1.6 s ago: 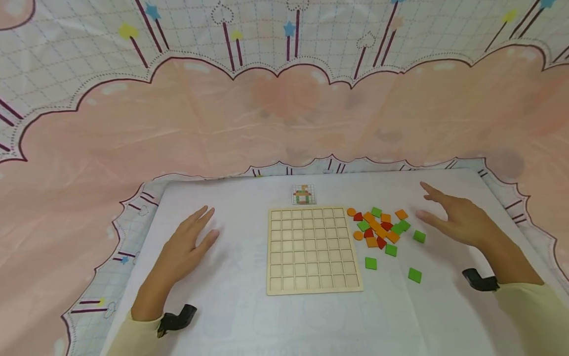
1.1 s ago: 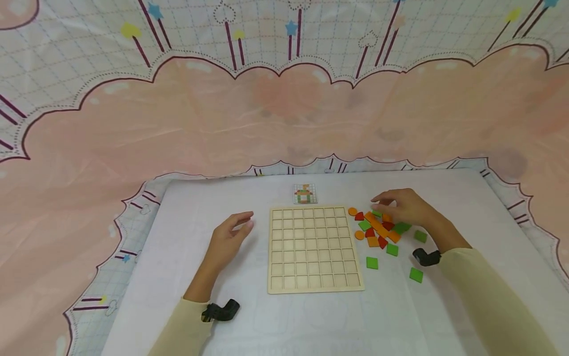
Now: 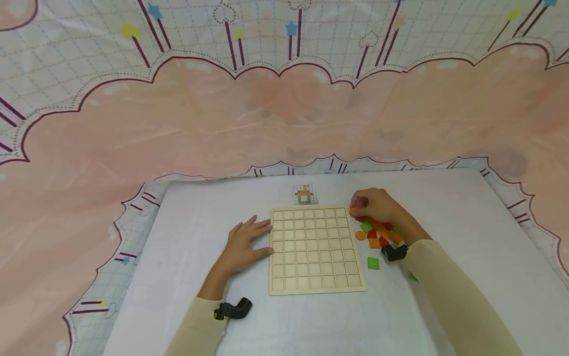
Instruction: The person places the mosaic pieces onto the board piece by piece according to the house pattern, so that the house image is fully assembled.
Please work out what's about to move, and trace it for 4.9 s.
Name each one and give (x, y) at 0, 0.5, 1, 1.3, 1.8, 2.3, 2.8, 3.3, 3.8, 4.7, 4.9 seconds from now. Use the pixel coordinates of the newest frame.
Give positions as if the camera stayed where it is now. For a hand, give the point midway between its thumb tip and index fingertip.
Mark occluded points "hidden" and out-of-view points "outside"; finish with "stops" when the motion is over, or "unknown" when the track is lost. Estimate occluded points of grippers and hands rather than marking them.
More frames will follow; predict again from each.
orange round mosaic piece: (353, 211) (338, 207) (322, 209) stops
right hand: (345, 210) (330, 206) (317, 206) (314, 208) (314, 211) (315, 213) (316, 213) (326, 212) (345, 219) (352, 236) (352, 236)

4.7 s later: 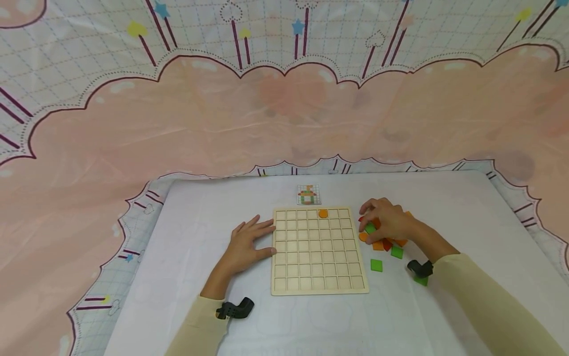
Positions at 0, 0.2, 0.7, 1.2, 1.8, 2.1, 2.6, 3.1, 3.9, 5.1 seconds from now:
orange round mosaic piece: (364, 236) (364, 235) (361, 231) (353, 222) (330, 211) (320, 210) (313, 213) stops
right hand: (355, 237) (356, 238) (353, 232) (345, 222) (324, 210) (314, 209) (307, 209) (305, 211) (306, 213) (317, 210)

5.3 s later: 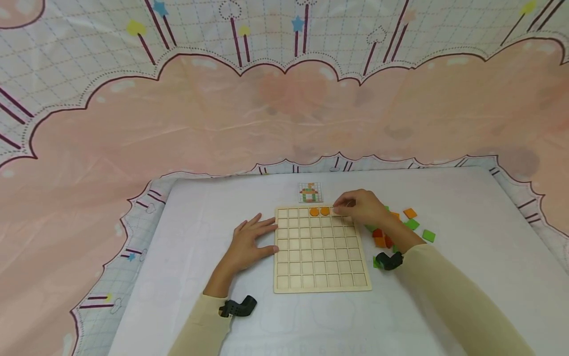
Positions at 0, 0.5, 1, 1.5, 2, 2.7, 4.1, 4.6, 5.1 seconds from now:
orange square mosaic piece: (410, 214) (410, 214) (410, 214) (410, 213) (410, 214) (404, 211) (322, 215) (315, 220) (314, 222)
right hand: (328, 209) (360, 210) (394, 207) (403, 211) (404, 213) (396, 210) (317, 212) (309, 217) (308, 219)

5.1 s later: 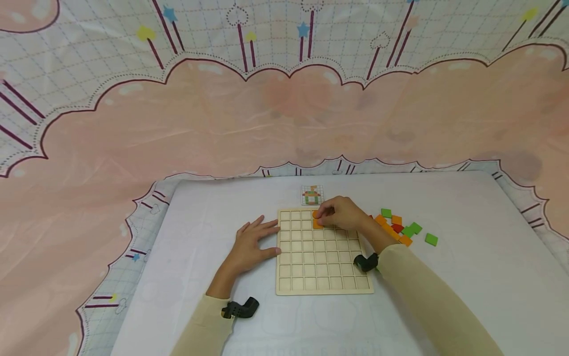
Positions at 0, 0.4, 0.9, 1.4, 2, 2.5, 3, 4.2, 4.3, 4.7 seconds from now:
red quarter-circle mosaic piece: (369, 220) (369, 220) (369, 220) (369, 220) (369, 220) (369, 220) (370, 221) (362, 217) (359, 217) (349, 221)
right hand: (311, 221) (310, 221) (310, 222) (312, 222) (332, 216) (357, 215) (365, 220) (353, 218) (351, 219) (338, 221)

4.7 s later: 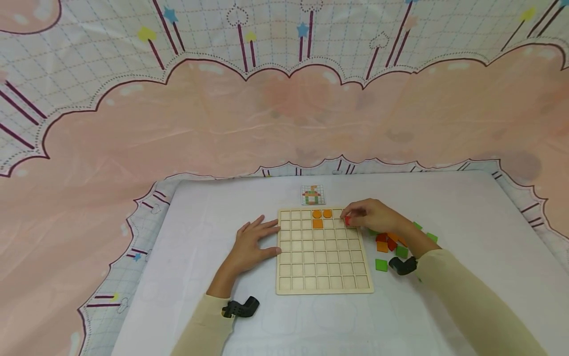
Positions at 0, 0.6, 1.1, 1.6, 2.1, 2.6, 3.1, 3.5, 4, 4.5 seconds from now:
red quarter-circle mosaic piece: (349, 221) (335, 229) (329, 234) stops
right hand: (338, 220) (327, 229) (320, 231) (320, 232) (321, 233) (323, 235) (332, 237) (350, 224) (373, 207) (379, 211)

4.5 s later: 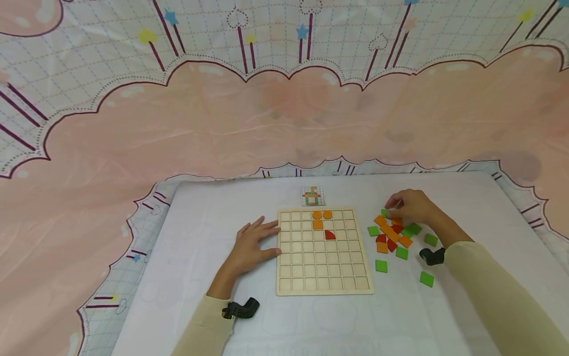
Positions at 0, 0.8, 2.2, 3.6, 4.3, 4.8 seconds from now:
green square mosaic piece: (385, 213) (383, 212) (335, 225) (318, 236) stops
right hand: (379, 212) (378, 210) (329, 223) (312, 233) (317, 233) (330, 234)

